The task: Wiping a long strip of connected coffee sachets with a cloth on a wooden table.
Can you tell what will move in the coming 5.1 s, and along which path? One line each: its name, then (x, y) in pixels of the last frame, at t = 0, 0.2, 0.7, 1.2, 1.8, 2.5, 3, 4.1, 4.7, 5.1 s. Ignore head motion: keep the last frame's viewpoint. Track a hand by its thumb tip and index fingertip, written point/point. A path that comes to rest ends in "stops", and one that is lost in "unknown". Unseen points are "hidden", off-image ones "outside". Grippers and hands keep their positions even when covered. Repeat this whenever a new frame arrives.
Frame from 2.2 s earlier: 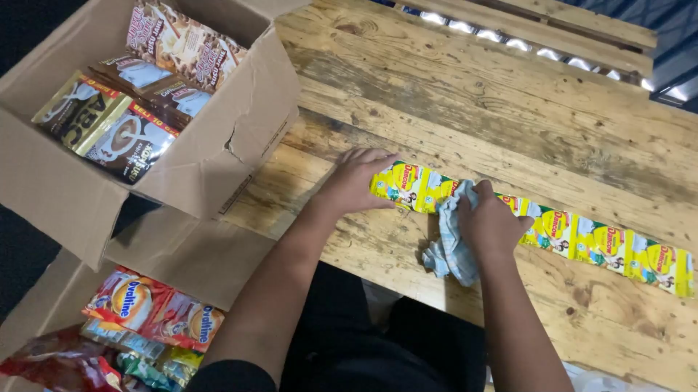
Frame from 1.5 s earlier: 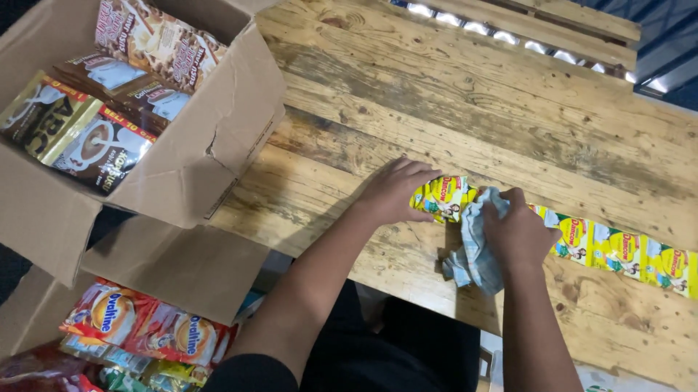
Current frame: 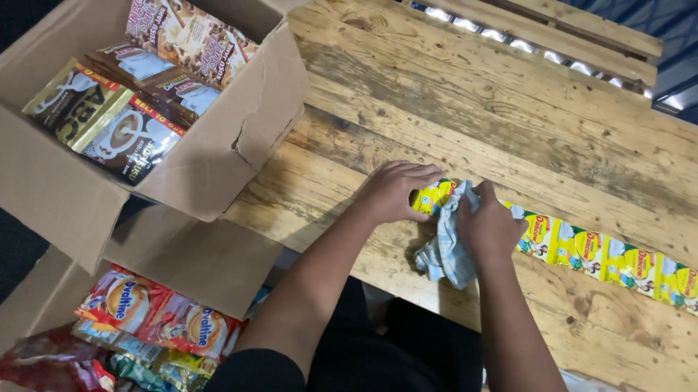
light blue checked cloth: (449, 238) (450, 229) (455, 237) (435, 227) (428, 228) (429, 225) (449, 238) (442, 229) (444, 232) (467, 237)
left hand: (423, 219)/(439, 176) (418, 217)/(438, 178) (425, 220)/(440, 174) (410, 206)/(435, 177) (412, 208)/(433, 180) (418, 208)/(427, 190) (428, 224)/(449, 179) (395, 199)/(418, 173) (418, 206)/(440, 177) (425, 218)/(435, 179)
right hand: (461, 201)/(473, 197) (466, 192)/(479, 188) (467, 201)/(477, 196) (445, 188)/(458, 184) (439, 191)/(450, 185) (438, 190)/(450, 182) (464, 202)/(471, 196) (454, 194)/(468, 185) (445, 199)/(462, 191) (468, 203)/(490, 189)

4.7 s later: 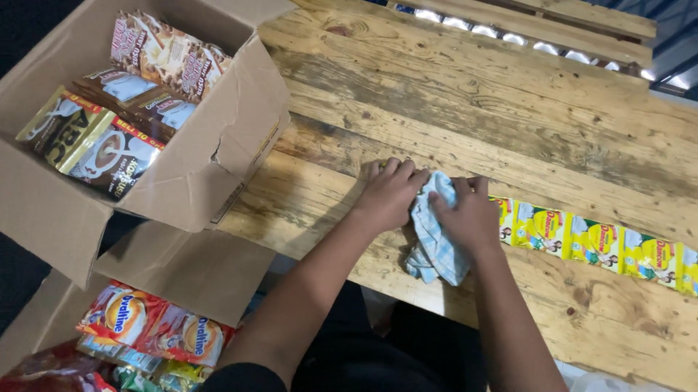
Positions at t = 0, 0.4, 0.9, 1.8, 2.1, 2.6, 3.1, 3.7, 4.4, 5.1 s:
long strip of yellow sachets: (545, 231) (548, 236) (523, 225) stops
light blue checked cloth: (434, 231) (457, 234) (428, 231) (407, 222) (405, 225) (397, 224) (424, 227) (425, 229) (405, 223) (402, 224)
left hand: (405, 206)/(425, 176) (411, 218)/(418, 179) (382, 203)/(387, 183) (381, 204)/(380, 177) (378, 200)/(379, 176) (371, 198)/(379, 176) (377, 200)/(378, 175) stops
right hand: (431, 197)/(450, 188) (455, 200)/(477, 184) (429, 196)/(442, 184) (415, 185)/(428, 176) (406, 189)/(420, 179) (399, 187)/(413, 178) (426, 188)/(441, 179) (429, 192)/(443, 183) (410, 185)/(424, 178) (405, 189)/(419, 178)

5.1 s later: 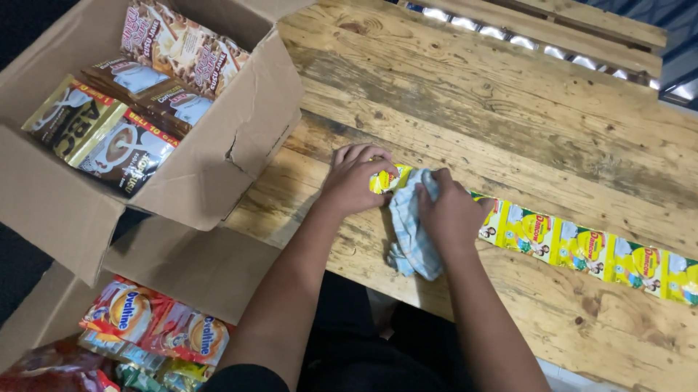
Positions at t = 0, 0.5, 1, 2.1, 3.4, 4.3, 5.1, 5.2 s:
light blue checked cloth: (413, 226) (438, 240) (417, 222) (433, 230) (426, 230) (432, 232) (451, 258) (452, 266)
right hand: (419, 191)/(432, 180) (442, 203)/(455, 196) (421, 188)/(433, 179) (431, 188)/(443, 183) (427, 191)/(437, 180) (422, 199)/(422, 185) (441, 222)/(439, 206) (441, 227)/(439, 214)

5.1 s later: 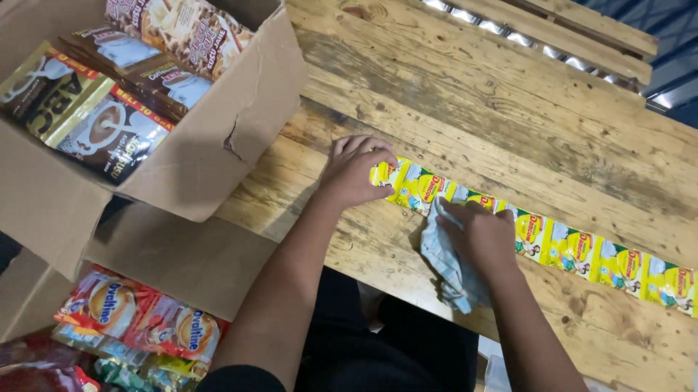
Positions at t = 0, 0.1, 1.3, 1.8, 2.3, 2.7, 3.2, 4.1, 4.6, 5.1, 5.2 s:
long strip of yellow sachets: (528, 233) (527, 235) (546, 230) (544, 232) (543, 234) (537, 231) (541, 234) (543, 232) (548, 238) stops
light blue checked cloth: (449, 257) (450, 265) (479, 268) (426, 216) (435, 220) (408, 217) (426, 224) (421, 225) (405, 221) (430, 226) (415, 218)
left hand: (390, 194)/(391, 166) (391, 194)/(392, 166) (409, 176)/(401, 169) (405, 155)/(420, 172) (409, 161)/(416, 165) (407, 160)/(416, 163) (411, 161)/(413, 157) (408, 159)/(412, 159) (414, 161)/(419, 164) stops
right hand: (441, 220)/(439, 204) (441, 226)/(439, 212) (479, 227)/(474, 214) (427, 176)/(432, 159) (439, 181)/(444, 173) (409, 176)/(415, 165) (430, 185)/(434, 171) (427, 186)/(434, 171) (413, 178)/(420, 164) (440, 186)/(449, 174) (426, 178)/(434, 162)

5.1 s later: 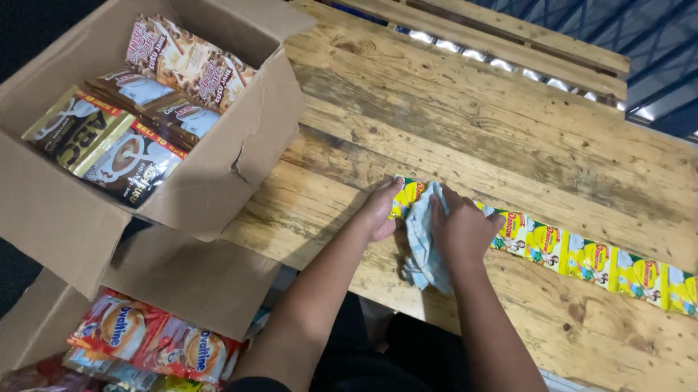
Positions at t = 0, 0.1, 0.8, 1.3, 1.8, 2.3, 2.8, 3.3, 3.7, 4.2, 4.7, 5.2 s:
long strip of yellow sachets: (543, 243) (543, 245) (542, 243) (547, 243) (550, 244) (545, 239) (547, 241) (548, 225) (544, 231) (542, 233) (553, 232) (557, 230)
light blue checked cloth: (425, 238) (411, 231) (415, 230) (434, 242) (462, 241) (489, 235) (478, 230) (476, 212) (479, 252) (498, 264) (498, 264) (491, 229)
left hand: (409, 176)/(412, 176) (407, 179)/(410, 180) (409, 178)/(412, 179) (406, 180)/(411, 180) (400, 178)/(409, 176) (416, 209)/(408, 162) (407, 231)/(417, 200) (414, 210)/(420, 184) (401, 235)/(415, 206) (408, 229)/(411, 211) (406, 214)/(413, 201) (406, 200)/(401, 189)
right hand: (432, 200)/(439, 188) (417, 192)/(424, 178) (425, 192)/(432, 176) (436, 205)/(442, 192) (471, 202)/(485, 188) (418, 229)/(422, 192) (422, 230)/(448, 199) (434, 225)/(464, 181) (462, 273)/(477, 240) (432, 245)/(439, 218) (456, 208)/(448, 201) (451, 226)/(492, 193)

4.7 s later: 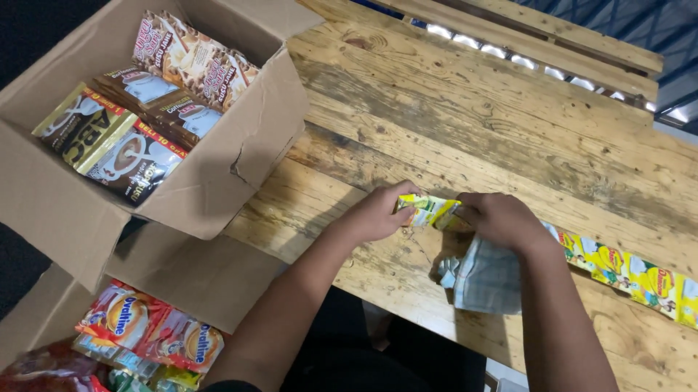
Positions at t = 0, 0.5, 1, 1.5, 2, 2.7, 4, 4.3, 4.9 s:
long strip of yellow sachets: (562, 243) (567, 241) (558, 238) (556, 231) (557, 234) (555, 227) (554, 229) (553, 231) (546, 227)
light blue checked cloth: (485, 274) (492, 241) (460, 247) (471, 250) (472, 252) (433, 225) (408, 250) (431, 234) (428, 238)
left hand: (409, 218)/(417, 204) (410, 202)/(406, 191) (410, 200)/(406, 192) (408, 195)/(408, 190) (412, 200)/(410, 208) (410, 192)/(418, 201) (410, 187)/(419, 196) stops
right hand: (462, 213)/(455, 204) (455, 231)/(499, 199) (434, 247)/(447, 219) (430, 215)/(436, 193) (428, 264)/(476, 235) (438, 222)/(444, 206) (412, 235)/(418, 226) (443, 212)/(453, 208) (444, 217)/(454, 212)

